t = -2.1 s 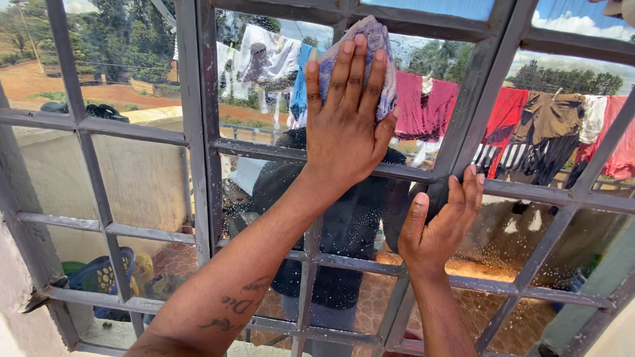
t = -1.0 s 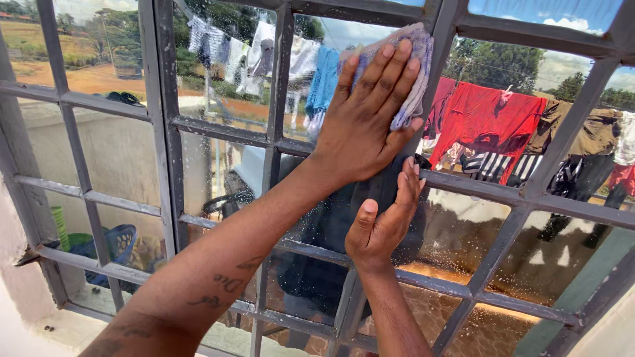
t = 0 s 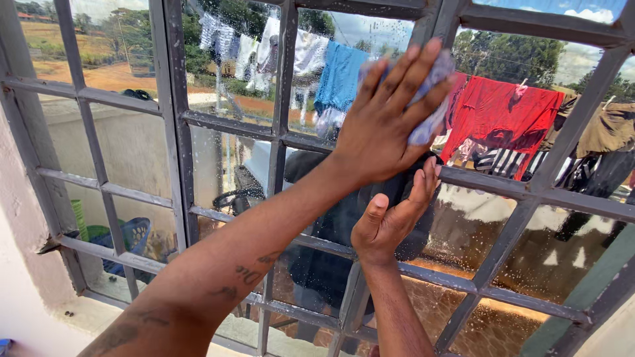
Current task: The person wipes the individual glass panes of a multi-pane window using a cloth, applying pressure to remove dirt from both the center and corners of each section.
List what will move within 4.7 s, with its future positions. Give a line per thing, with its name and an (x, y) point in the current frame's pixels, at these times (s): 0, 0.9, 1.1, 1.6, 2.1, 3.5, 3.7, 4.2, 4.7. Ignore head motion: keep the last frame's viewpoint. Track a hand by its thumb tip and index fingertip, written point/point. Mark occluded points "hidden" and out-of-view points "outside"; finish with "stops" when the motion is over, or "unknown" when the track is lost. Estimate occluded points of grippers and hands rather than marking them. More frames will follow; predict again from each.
purple and white cloth: (412, 91) (274, 164) (265, 124) (237, 164) (219, 154) (233, 171) (266, 199) (264, 221) (223, 222)
left hand: (437, 136)/(449, 85) (299, 180)/(279, 141) (292, 139)/(264, 100) (258, 179)/(231, 146) (248, 166)/(212, 136) (261, 187)/(234, 161) (286, 223)/(277, 190) (285, 244)/(278, 210) (246, 238)/(228, 210)
right hand: (378, 198)/(419, 169) (375, 190)/(408, 164) (372, 188)/(405, 164) (369, 186)/(402, 162) (297, 236)/(317, 205) (295, 224)/(311, 203) (296, 224)/(311, 203) (298, 226)/(314, 205) (290, 233)/(305, 208)

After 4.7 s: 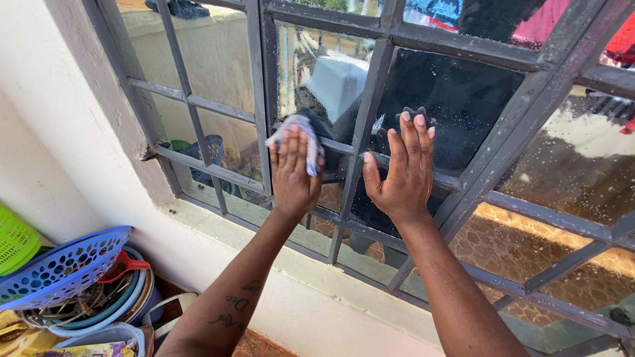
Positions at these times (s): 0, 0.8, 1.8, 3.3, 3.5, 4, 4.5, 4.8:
purple and white cloth: (296, 142) (446, 209) (474, 150) (472, 154) (471, 133) (454, 165) outside outside
left hand: (319, 160)/(301, 130) (362, 231)/(376, 198) (430, 244)/(432, 239) (434, 276)/(434, 257) (435, 281)/(436, 263) (431, 277)/(434, 265) (435, 277)/(432, 266) (477, 224)/(473, 200)
right hand: (368, 157)/(389, 129) (443, 217)/(461, 193) (456, 173)/(485, 131) (445, 173)/(488, 137) (447, 160)/(487, 121) (450, 187)/(470, 146) (623, 88)/outside (575, 29)/outside

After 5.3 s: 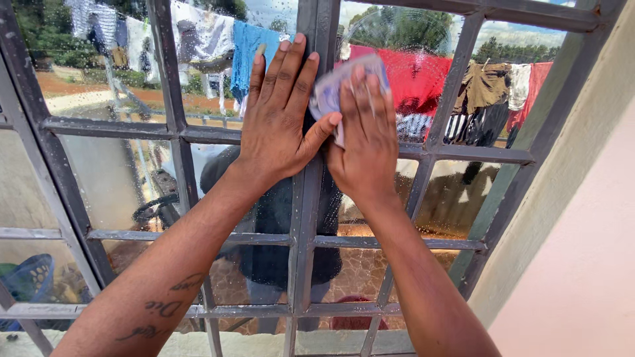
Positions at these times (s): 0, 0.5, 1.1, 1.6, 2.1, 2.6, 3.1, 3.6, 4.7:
purple and white cloth: (349, 94) (399, 96) (344, 34) (340, 46) (369, 144) (348, 153) (387, 148) (461, 118) (548, 59)
left hand: (340, 117)/(315, 54) (339, 130)/(310, 59) (338, 132)/(305, 61) (337, 137)/(294, 58) (341, 129)/(304, 61) (329, 117)/(306, 63) (324, 108)/(309, 71) (338, 114)/(317, 78) (390, 154)/(368, 111)
right hand: (341, 124)/(358, 81) (372, 111)/(404, 68) (326, 70)/(349, 14) (319, 90)/(344, 31) (346, 166)/(371, 130) (339, 176)/(354, 138) (372, 174)/(388, 133) (444, 134)/(481, 105) (527, 77)/(548, 53)

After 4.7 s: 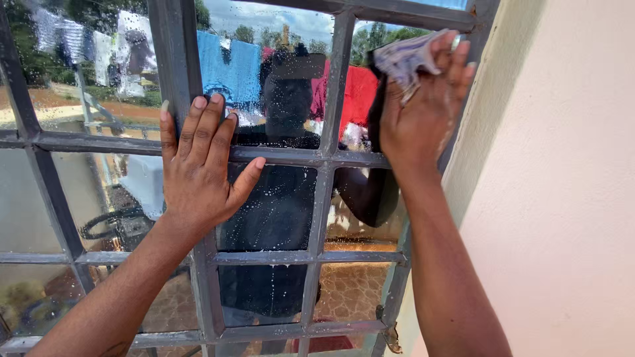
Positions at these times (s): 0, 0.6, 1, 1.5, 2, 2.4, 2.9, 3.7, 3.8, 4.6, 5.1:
purple and white cloth: (412, 62) (426, 97) (340, 150) (343, 151) (330, 43) (322, 79) (320, 97) (425, 18) (408, 15) (308, 129) (305, 131)
left hand: (262, 162)/(235, 118) (254, 157)/(231, 126) (248, 159)/(226, 129) (237, 157)/(217, 128) (237, 160)/(216, 131) (237, 160)/(215, 134) (235, 161)/(212, 136) (235, 161)/(211, 137) (237, 163)/(210, 138) (236, 160)/(214, 139) (235, 158)/(214, 138)
right hand: (394, 81)/(414, 57) (405, 113)/(440, 85) (331, 164)/(356, 142) (333, 163)/(352, 139) (318, 67)/(342, 34) (317, 94)/(339, 57) (318, 117)/(331, 82) (401, 21)/outside (389, 19)/outside (299, 152)/(325, 106) (301, 155)/(318, 109)

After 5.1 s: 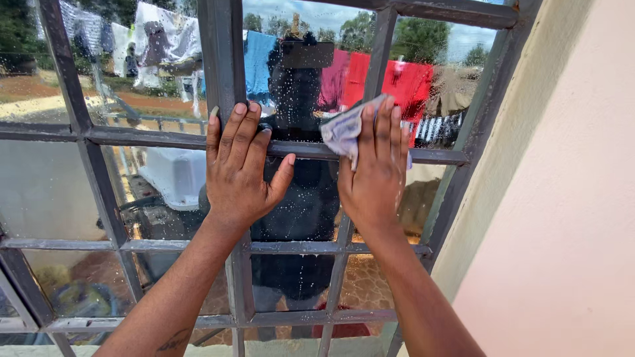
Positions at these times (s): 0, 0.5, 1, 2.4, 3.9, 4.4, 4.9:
purple and white cloth: (357, 129) (360, 149) (394, 163) (406, 244) (365, 231) (409, 249) (403, 260)
left hand: (289, 155)/(269, 135) (290, 154)/(270, 135) (288, 153)/(269, 134) (291, 161)/(272, 135) (290, 166)/(272, 143) (293, 167)/(275, 145) (287, 169)/(276, 140)
right hand: (351, 152)/(373, 108) (363, 169)/(379, 127) (394, 183)/(415, 148) (389, 257)/(421, 231) (358, 249)/(374, 216) (389, 263)/(411, 234) (399, 279)/(412, 250)

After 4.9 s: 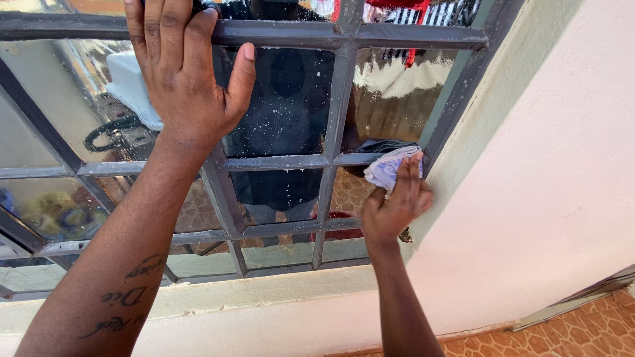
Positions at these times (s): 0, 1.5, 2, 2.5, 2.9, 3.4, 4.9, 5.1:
purple and white cloth: (393, 169) (335, 198) (333, 202) (331, 215) (379, 190) (374, 217) (322, 232) (316, 209)
right hand: (388, 189)/(404, 157) (328, 219)/(344, 193) (325, 230)/(333, 199) (325, 235)/(332, 204) (364, 216)/(380, 185) (358, 238)/(374, 211) (311, 246)/(326, 218) (308, 229)/(324, 201)

